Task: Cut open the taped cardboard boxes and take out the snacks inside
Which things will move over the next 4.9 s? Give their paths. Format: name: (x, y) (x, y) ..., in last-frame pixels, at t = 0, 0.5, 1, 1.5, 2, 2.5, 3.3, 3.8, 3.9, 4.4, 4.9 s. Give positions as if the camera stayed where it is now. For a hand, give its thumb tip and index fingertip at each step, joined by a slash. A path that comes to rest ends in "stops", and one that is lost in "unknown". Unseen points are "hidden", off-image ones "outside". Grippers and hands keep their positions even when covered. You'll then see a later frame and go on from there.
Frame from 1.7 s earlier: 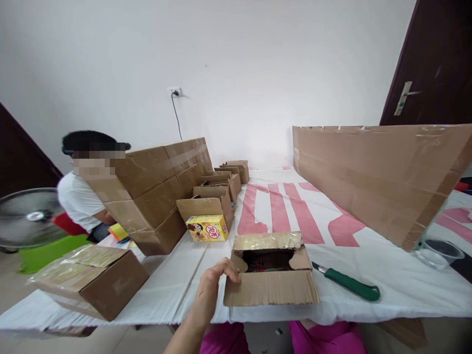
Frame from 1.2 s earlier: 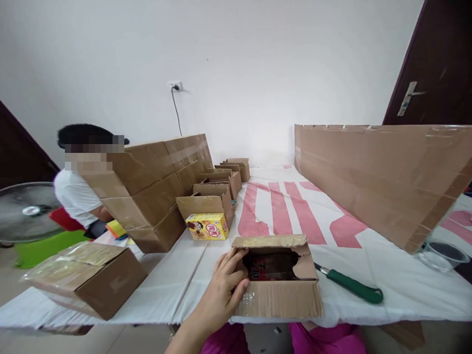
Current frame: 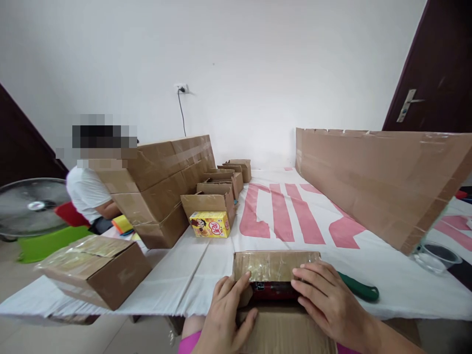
small taped cardboard box: (279, 300) (279, 272) (279, 262) (278, 259) (279, 259) (280, 259) (277, 259) (280, 260) stops
green utility knife: (354, 286) (337, 277) (314, 235) (299, 235) (293, 235) (290, 232) (329, 245) (331, 256) stops
red snack packet: (273, 291) (272, 268) hidden hidden hidden hidden hidden hidden hidden hidden hidden
left hand: (249, 309)/(248, 277) (252, 272)/(254, 247) (254, 260)/(256, 243) (256, 258)/(256, 245) (256, 256)/(256, 245) (257, 257)/(257, 247) (255, 257)/(255, 242) (255, 258)/(256, 243) (255, 260)/(256, 245) (255, 260)/(255, 245) (256, 262)/(257, 249)
right hand: (306, 292)/(293, 285) (342, 283)/(330, 269) (321, 238)/(311, 228) (304, 237)/(293, 234) (296, 237)/(288, 233) (292, 235)/(283, 232) (327, 245)/(324, 242) (281, 236)/(275, 236) (272, 240)/(270, 242) (267, 236)/(265, 238) (249, 238)/(250, 235)

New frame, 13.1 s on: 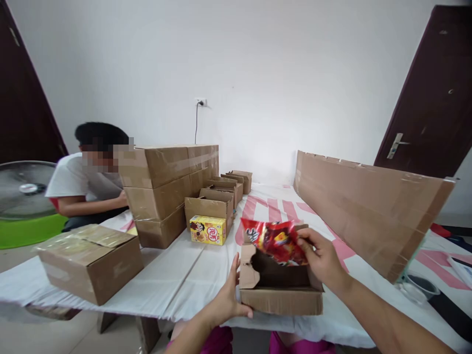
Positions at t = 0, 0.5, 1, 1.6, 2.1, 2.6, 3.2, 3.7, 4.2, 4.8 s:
small taped cardboard box: (281, 279) (285, 256) (257, 230) (253, 228) (253, 228) (253, 228) (255, 227) (225, 233) (189, 241) (201, 228)
red snack packet: (276, 242) (325, 249) (326, 242) (285, 295) (278, 201) (268, 281) stops
left hand: (252, 318)/(234, 253) (256, 284)/(257, 250) (232, 235)/(237, 232) (265, 288)/(262, 280) (263, 208)/(270, 194) (248, 316)/(254, 290) (234, 229)/(238, 227) unknown
right hand: (301, 238)/(297, 240) (335, 251)/(335, 255) (338, 248)/(332, 248) (307, 295)/(305, 284) (294, 207)/(296, 200) (285, 299)/(284, 271) (284, 294)/(283, 278) stops

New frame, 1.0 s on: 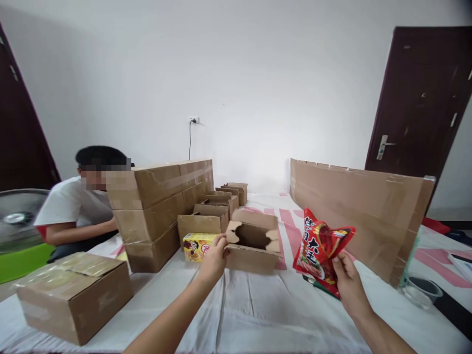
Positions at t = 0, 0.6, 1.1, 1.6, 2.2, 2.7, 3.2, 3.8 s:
small taped cardboard box: (253, 243) (248, 241) (248, 241) (248, 241) (250, 240) (219, 250) (182, 261) (195, 246)
red snack packet: (322, 251) (285, 313) (270, 212) (267, 299) stops
left hand: (226, 251)/(232, 248) (263, 307)/(260, 298) (255, 220)/(261, 205) (247, 342)/(252, 311) (228, 244)/(233, 242) unknown
right hand: (333, 256)/(328, 257) (307, 311)/(306, 299) (286, 217)/(288, 209) (286, 318)/(284, 286) (284, 312)/(283, 293) stops

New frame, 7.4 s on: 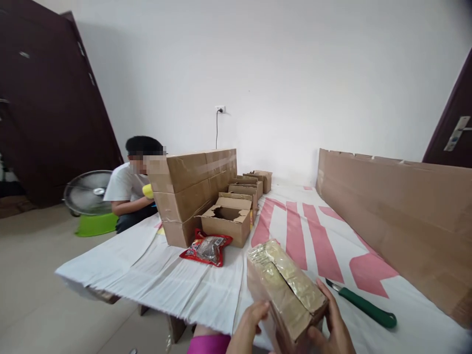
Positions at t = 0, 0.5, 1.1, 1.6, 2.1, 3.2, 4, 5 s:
green utility knife: (363, 304) (363, 304) (357, 298) (307, 263) (264, 274) (281, 286) (297, 258) (362, 343)
larger taped cardboard box: (286, 295) (288, 302) (289, 305) (289, 307) (287, 310) (288, 308) (287, 303) (295, 306)
left hand: (269, 341)/(265, 302) (253, 293)/(250, 273) (249, 313)/(249, 293) (250, 314)/(249, 294) (250, 313)/(250, 293) (248, 313)/(249, 294) (247, 313)/(248, 294) (257, 325)/(250, 289)
right hand: (309, 322)/(317, 283) (329, 296)/(318, 278) (366, 311)/(358, 294) (316, 271)/(304, 251) (279, 277)/(260, 263) (305, 291)/(285, 281) (311, 267)/(296, 255) (344, 295)/(335, 287)

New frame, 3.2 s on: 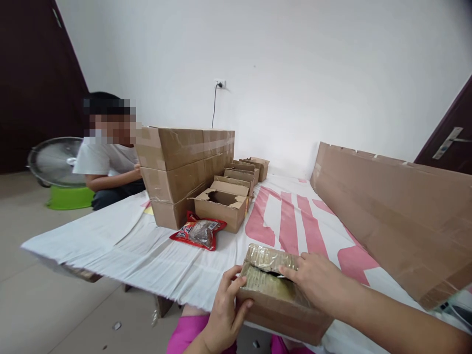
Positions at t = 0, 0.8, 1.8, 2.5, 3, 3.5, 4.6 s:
green utility knife: (279, 274) (298, 249) (351, 328) hidden hidden hidden hidden
left hand: (243, 298)/(246, 280) (242, 298)/(245, 281) (251, 308)/(245, 274) (252, 309)/(244, 276) (250, 322)/(245, 280) (244, 283)/(248, 284) (241, 291)/(248, 272)
right hand: (302, 280)/(282, 270) (312, 258)/(297, 245) (338, 285)/(328, 277) (316, 308)/(314, 271) unknown

